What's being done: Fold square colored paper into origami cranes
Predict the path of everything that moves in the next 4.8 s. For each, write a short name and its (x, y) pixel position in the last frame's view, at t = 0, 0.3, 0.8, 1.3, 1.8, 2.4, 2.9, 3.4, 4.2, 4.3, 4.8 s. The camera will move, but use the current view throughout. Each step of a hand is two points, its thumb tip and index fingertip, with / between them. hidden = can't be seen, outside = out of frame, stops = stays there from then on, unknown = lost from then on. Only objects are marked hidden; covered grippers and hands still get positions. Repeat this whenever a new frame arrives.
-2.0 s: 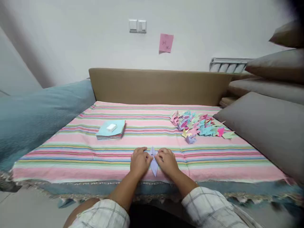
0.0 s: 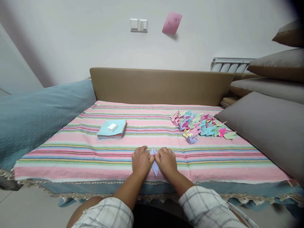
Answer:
lavender origami paper crane: (155, 163) (155, 163) (155, 163) (154, 163) (154, 162) (153, 161) (157, 163) (157, 164) (151, 158) stops
left hand: (151, 156)/(150, 159) (151, 156)/(150, 157) (151, 157)/(153, 152) (151, 159)/(153, 151) (150, 159)/(151, 154) (157, 158)/(150, 147) (160, 161)/(154, 150) (157, 157)/(153, 150) (152, 152)/(146, 149) (153, 152)/(147, 149) (152, 151)/(145, 153)
right hand: (156, 155)/(159, 158) (156, 155)/(155, 154) (156, 154)/(153, 152) (156, 156)/(153, 151) (156, 156)/(155, 150) (155, 154)/(156, 147) (158, 150)/(157, 153) (158, 150)/(157, 153) (154, 153)/(153, 158) (154, 154)/(154, 158) (156, 153)/(157, 155)

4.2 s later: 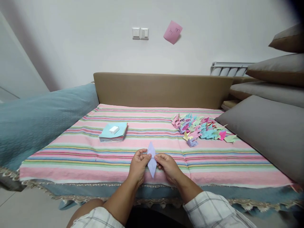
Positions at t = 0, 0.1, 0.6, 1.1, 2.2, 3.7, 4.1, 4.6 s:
lavender origami paper crane: (152, 160) (152, 160) (154, 159) (154, 153) (153, 161) (154, 152) (153, 153) (151, 155)
left hand: (153, 154)/(147, 151) (153, 154)/(147, 151) (152, 153)/(146, 155) (155, 158)/(154, 154) (150, 155)/(152, 153) (154, 157)/(151, 157) (155, 158)/(151, 151) (155, 157)/(153, 161)
right hand: (155, 156)/(154, 160) (155, 156)/(155, 160) (157, 155)/(158, 157) (155, 157)/(154, 156) (156, 161)/(153, 156) (156, 156)/(159, 159) (155, 158)/(159, 156) (154, 159)/(154, 156)

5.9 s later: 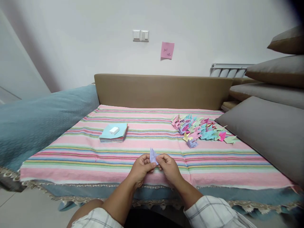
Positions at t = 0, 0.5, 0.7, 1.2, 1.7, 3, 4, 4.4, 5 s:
left hand: (159, 163)/(155, 160) (156, 160)/(156, 161) (156, 160)/(154, 161) (156, 161)/(157, 158) (156, 161)/(158, 160) (155, 160)/(153, 162) (155, 160)/(154, 159) (153, 161)/(156, 159) (156, 160)/(152, 164)
right hand: (156, 157)/(157, 161) (158, 158)/(156, 160) (158, 158)/(158, 157) (158, 157)/(157, 160) (159, 158)/(158, 161) (159, 158)/(158, 160) (157, 162)/(158, 161) stops

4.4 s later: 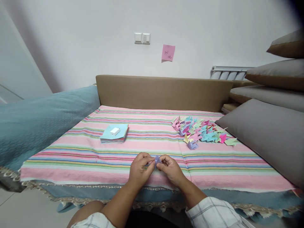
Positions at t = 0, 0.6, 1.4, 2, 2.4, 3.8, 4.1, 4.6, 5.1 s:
lavender origami paper crane: (156, 161) (156, 161) (154, 162) (155, 163) (154, 164) (152, 163) (151, 164) (155, 160) (155, 165)
left hand: (154, 162)/(157, 160) (157, 161)/(153, 165) (155, 159)/(153, 165) (157, 161)/(154, 164) (156, 160)/(155, 162) (157, 162)/(154, 162) (156, 161)/(154, 165) (158, 165)/(154, 157) (158, 164)/(159, 164)
right hand: (157, 165)/(159, 164) (157, 163)/(159, 163) (159, 162)/(158, 161) (158, 163)/(158, 164) (157, 162)/(159, 165) (153, 167)/(159, 170) (151, 169)/(159, 172) (158, 161)/(159, 166) (160, 161)/(160, 165)

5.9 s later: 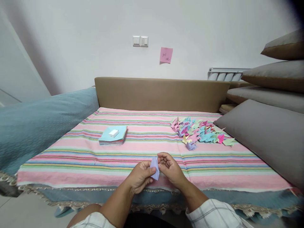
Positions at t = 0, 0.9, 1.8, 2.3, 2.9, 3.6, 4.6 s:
lavender origami paper crane: (155, 168) (155, 168) (152, 166) (152, 166) (152, 165) (150, 166) (155, 158)
left hand: (157, 168)/(158, 169) (159, 169)/(155, 170) (157, 165)/(153, 166) (157, 165)/(154, 164) (156, 164)/(154, 165) (154, 161)/(151, 163) (154, 161)/(148, 159)
right hand: (158, 165)/(157, 156) (160, 167)/(158, 169) (159, 167)/(155, 166) (157, 166)/(155, 161) (156, 164)/(158, 167) (150, 171)/(153, 173) (155, 163)/(158, 165)

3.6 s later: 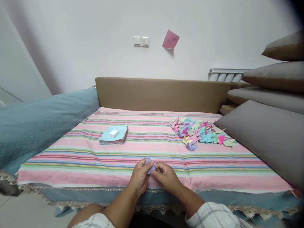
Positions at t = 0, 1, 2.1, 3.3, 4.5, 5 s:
lavender origami paper crane: (150, 166) (155, 158) (155, 162) (156, 164) stops
left hand: (155, 162)/(152, 163) (155, 161)/(148, 159) (158, 167)/(153, 163) (157, 163)/(154, 166) (157, 163)/(158, 168) (153, 158)/(158, 163)
right hand: (150, 171)/(154, 173) (156, 163)/(158, 165) (157, 164)/(157, 163) (158, 161)/(158, 165) (156, 161)/(156, 166) (160, 157)/(159, 164)

